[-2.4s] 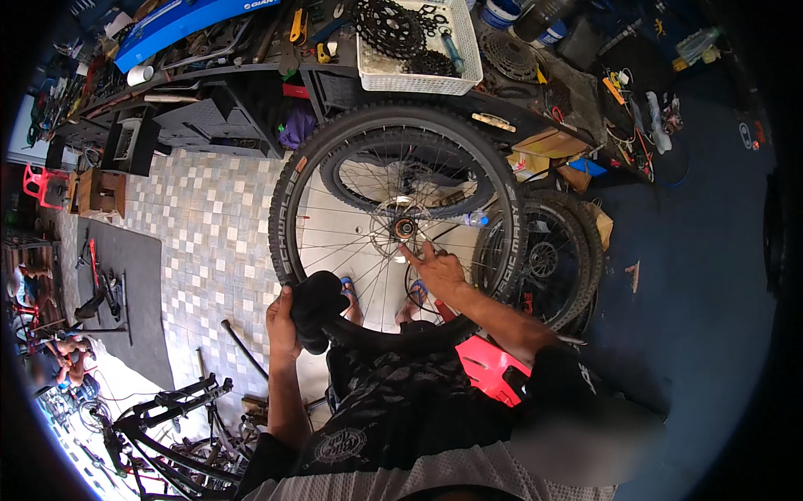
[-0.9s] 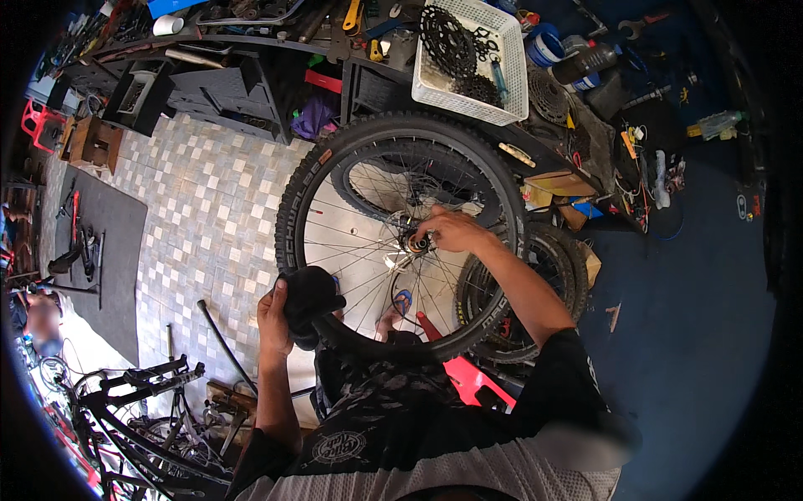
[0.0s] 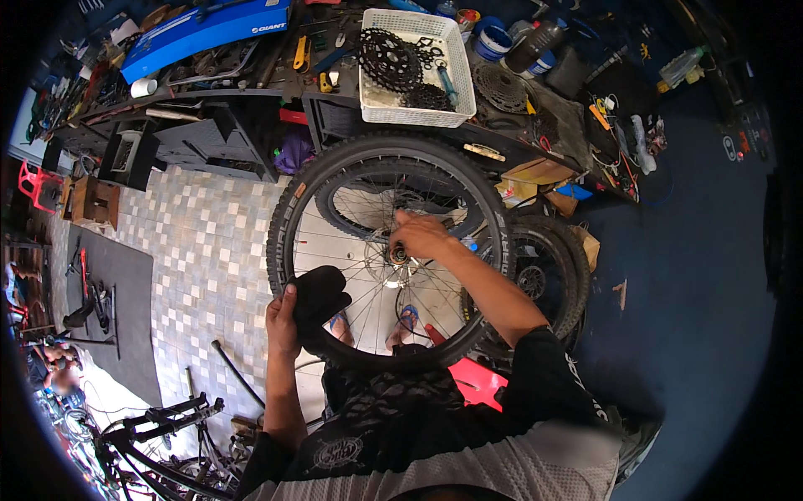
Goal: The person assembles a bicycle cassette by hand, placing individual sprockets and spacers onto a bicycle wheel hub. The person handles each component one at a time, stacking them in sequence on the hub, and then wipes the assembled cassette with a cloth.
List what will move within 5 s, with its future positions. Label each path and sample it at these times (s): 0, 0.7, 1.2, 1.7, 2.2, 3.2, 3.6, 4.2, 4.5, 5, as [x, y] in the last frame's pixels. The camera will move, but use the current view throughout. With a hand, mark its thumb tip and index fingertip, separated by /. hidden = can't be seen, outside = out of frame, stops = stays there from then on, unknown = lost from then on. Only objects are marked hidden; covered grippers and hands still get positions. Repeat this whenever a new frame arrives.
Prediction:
dark grey cloth: [319, 302] [326, 284] [315, 263] [286, 265] [296, 259] [395, 125] [389, 145] [390, 160] [362, 295] [369, 218]
large black cassette sprocket cluster: [390, 59] [390, 59] [390, 59] [382, 55] [410, 32] [431, 194] [423, 205] [440, 172] [421, 195] [429, 187]
bicycle wheel with knobby tire: [397, 253] [397, 254] [396, 252] [391, 250] [389, 252] [412, 282] stops
left hand: [290, 286]/[310, 286] [293, 297]/[309, 268] [295, 280]/[303, 244] [269, 275]/[276, 251] [294, 264]/[287, 244] [402, 153]/[384, 96] [410, 167]/[400, 139] [409, 212]/[413, 194] [340, 282]/[331, 288] [393, 269]/[386, 225]
right hand: [406, 250]/[395, 248] [398, 286]/[411, 254] [415, 172]/[425, 142] [376, 92]/[388, 54] [421, 38]/[427, 29] [458, 193]/[418, 206] [465, 195]/[426, 197] [480, 188]/[446, 177] [490, 192]/[462, 185] [495, 196]/[461, 182]

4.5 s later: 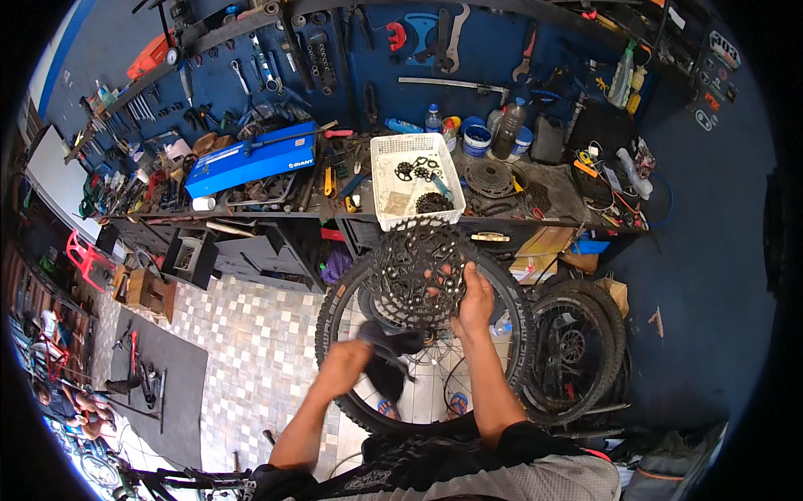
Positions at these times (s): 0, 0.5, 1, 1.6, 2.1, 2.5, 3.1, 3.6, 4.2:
dark grey cloth: [388, 356] [384, 294] [401, 280] [380, 300] [390, 335] [383, 344] [436, 331] [393, 346] [398, 261]
large black cassette sprocket cluster: [419, 274] [416, 266] [420, 262] [391, 263] [388, 283] [378, 290] [357, 280] [363, 289] [361, 298]
left hand: [369, 346]/[364, 353] [405, 330]/[396, 299] [411, 290]/[396, 256] [355, 272]/[359, 264] [373, 338]/[378, 300] [327, 301]/[361, 284] [312, 286]/[344, 281] [309, 294]/[342, 281] [298, 292]/[344, 279]
right hand: [471, 263]/[450, 263] [465, 262]/[441, 259] [462, 258]/[444, 247] [394, 309]/[417, 269] [389, 313]/[400, 301] [383, 325]/[391, 313] [424, 316]/[426, 299] [364, 317]/[353, 295] [413, 258]/[407, 242]

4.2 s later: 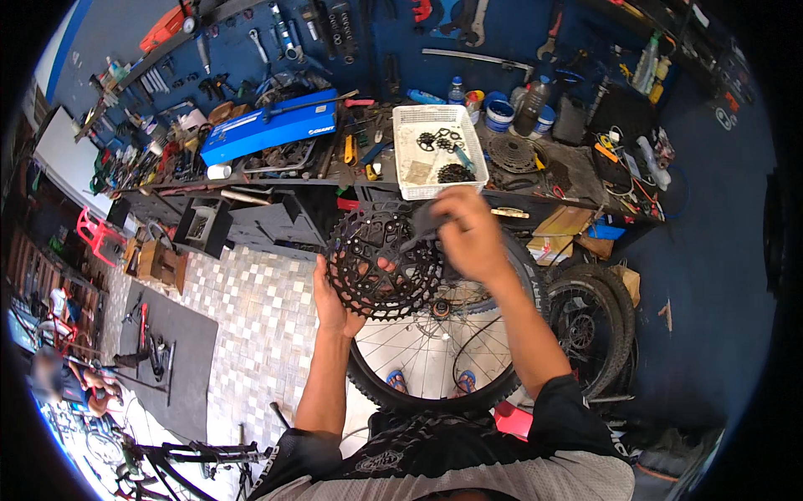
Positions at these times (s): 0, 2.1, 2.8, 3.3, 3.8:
dark grey cloth: [424, 225] [449, 315] [473, 258] [400, 239] [455, 263]
large black cassette sprocket cluster: [384, 263] [416, 272] [391, 263] [378, 270] [379, 270]
left hand: [318, 256]/[365, 244] [418, 318]/[404, 269] [334, 268]/[376, 250] [344, 267]/[377, 250] [319, 266]/[365, 255]
right hand: [439, 223]/[434, 207] [452, 248]/[438, 248] [467, 249]/[472, 222] [392, 268]/[391, 250] [461, 227]/[462, 223]

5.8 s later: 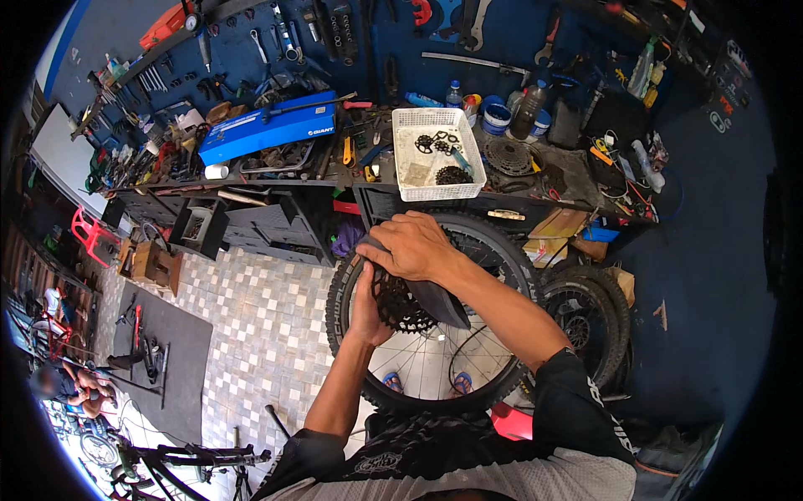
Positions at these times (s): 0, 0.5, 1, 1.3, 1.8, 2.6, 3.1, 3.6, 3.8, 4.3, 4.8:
dark grey cloth: [433, 296] [440, 170] [450, 225] [401, 258] [383, 244] [385, 249] [428, 281] [417, 209] [481, 231] [400, 256] [405, 246]
large black cassette sprocket cluster: [400, 288] [387, 288] [384, 279] [390, 291] [395, 294] [410, 305] [402, 284] [416, 290] [411, 279] [403, 277] [401, 263]
left hand: [364, 261]/[401, 257] [332, 278]/[372, 268] [319, 273]/[362, 259] [336, 275]/[377, 266] [348, 276]/[386, 273] [366, 282]/[400, 282] [358, 291]/[392, 274] [376, 258]/[404, 258] [366, 261]/[391, 255] [358, 253]/[378, 250] [362, 251]/[378, 243]
right hand: [362, 251]/[375, 237] [461, 148]/[468, 144] [464, 205]/[464, 226] [403, 222]/[413, 236] [391, 237]/[403, 235] [403, 224]/[410, 242] [431, 222]/[430, 246] [443, 203]/[442, 213] [467, 233]/[475, 226] [419, 281]/[405, 266] [412, 279]/[407, 264]

